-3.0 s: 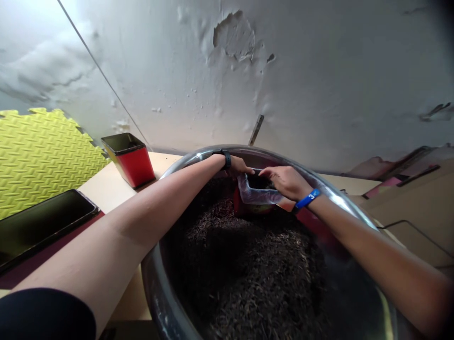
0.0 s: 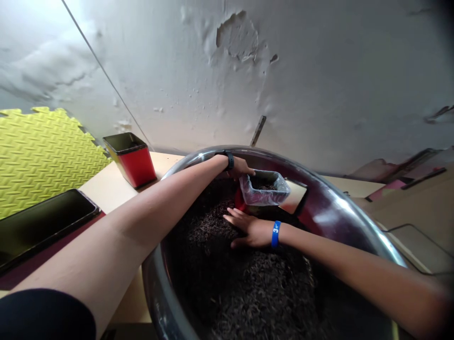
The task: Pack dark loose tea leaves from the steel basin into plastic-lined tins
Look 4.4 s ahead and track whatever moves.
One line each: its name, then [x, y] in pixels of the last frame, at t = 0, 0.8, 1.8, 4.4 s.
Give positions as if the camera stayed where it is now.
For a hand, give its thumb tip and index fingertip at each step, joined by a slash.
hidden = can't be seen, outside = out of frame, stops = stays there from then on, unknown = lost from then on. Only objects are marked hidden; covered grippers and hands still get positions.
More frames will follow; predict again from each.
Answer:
right hand: [233, 249]/[224, 215] [225, 231]/[216, 220] unknown

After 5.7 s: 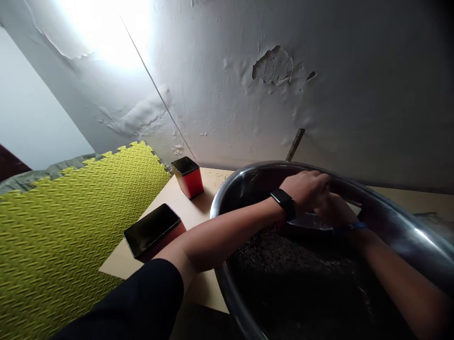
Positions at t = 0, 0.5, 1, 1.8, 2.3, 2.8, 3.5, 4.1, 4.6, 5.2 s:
red tin lined with clear plastic: hidden [304, 214] [304, 215] [307, 229] [310, 226] [310, 227] [309, 225] [310, 215] stops
left hand: [330, 192]/[328, 190] [360, 333]/[365, 307] [363, 329]/[360, 300] [351, 224]/[343, 218] [326, 215]/[328, 206] [323, 209]/[329, 209] [340, 209]/[335, 206] [334, 290]/[323, 273] unknown

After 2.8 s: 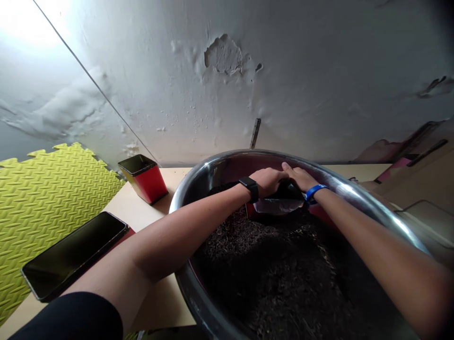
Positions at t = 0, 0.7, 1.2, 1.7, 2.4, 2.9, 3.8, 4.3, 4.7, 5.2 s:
red tin lined with clear plastic: [275, 204] [275, 203] [274, 193] [273, 194] [273, 193] [270, 206] [276, 207] stops
left hand: [283, 182]/[287, 182] [295, 177]/[291, 177] [301, 255]/[290, 243] unknown
right hand: [282, 163]/[285, 183] [281, 169]/[281, 181] [282, 164]/[277, 178] [281, 165]/[277, 177] [280, 165]/[279, 178] [282, 164]/[279, 179] [287, 162]/[285, 185] stops

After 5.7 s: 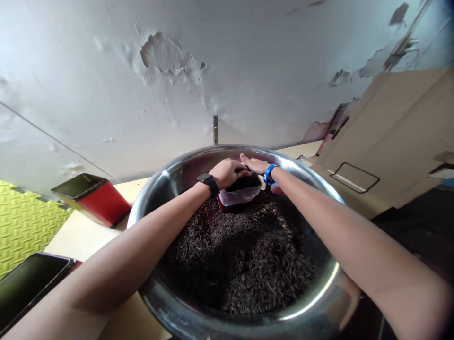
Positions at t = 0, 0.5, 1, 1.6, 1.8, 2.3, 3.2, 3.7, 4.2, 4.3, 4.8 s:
red tin lined with clear plastic: [239, 194] [239, 193] [239, 193] [234, 190] [234, 190] [233, 190] [234, 191] [235, 180] [233, 184] [233, 183] [234, 190]
left hand: [250, 173]/[250, 172] [242, 162]/[240, 167] [242, 165]/[239, 168] [225, 166]/[227, 168] [223, 166]/[226, 167] [223, 166]/[226, 168] [222, 167]/[224, 168] [221, 168]/[223, 167] [221, 168]/[223, 167] [221, 168]/[224, 167] [221, 169]/[226, 170]
right hand: [240, 154]/[240, 171] [240, 154]/[235, 170] [238, 156]/[235, 166] [241, 161]/[230, 163] [243, 173]/[231, 175] [245, 175]/[232, 177] [237, 176]/[227, 179] [208, 221]/[203, 219] [211, 268]/[208, 251] [209, 254]/[209, 239] [228, 168]/[227, 167]

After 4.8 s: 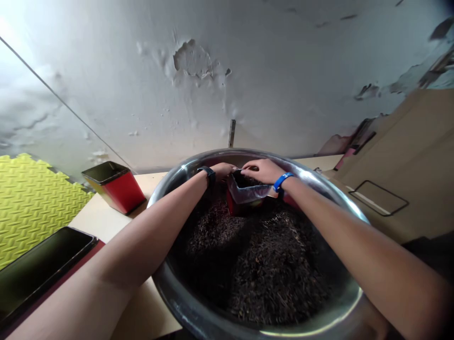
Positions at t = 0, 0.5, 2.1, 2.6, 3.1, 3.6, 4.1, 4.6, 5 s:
red tin lined with clear plastic: [248, 194] [247, 192] [246, 195] [246, 195] [251, 182] [247, 187] [245, 194] stops
left hand: [237, 170]/[241, 173] [236, 168]/[238, 172] [239, 172]/[241, 176] [238, 170]/[237, 177] stops
right hand: [245, 170]/[243, 169] [258, 169]/[249, 174] [236, 177]/[238, 175] [244, 174]/[236, 176] [227, 190]/[220, 194] [223, 251]/[221, 232] [232, 182]/[233, 182] [251, 174]/[243, 177] [247, 173]/[246, 174]

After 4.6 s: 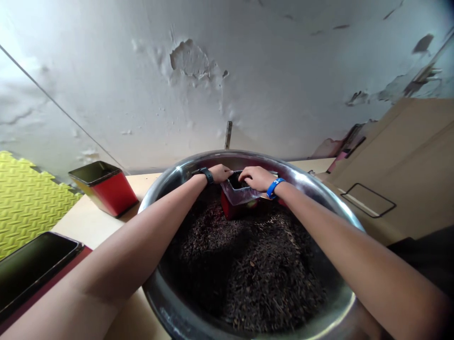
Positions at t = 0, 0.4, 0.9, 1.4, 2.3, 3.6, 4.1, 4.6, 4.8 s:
right hand: [247, 176]/[239, 179] [243, 175]/[242, 176] [241, 176]/[240, 180] [217, 247]/[220, 233] [234, 175]/[235, 174] [202, 279]/[199, 251] [220, 179]/[226, 180] [251, 177]/[239, 180] [252, 178]/[238, 181]

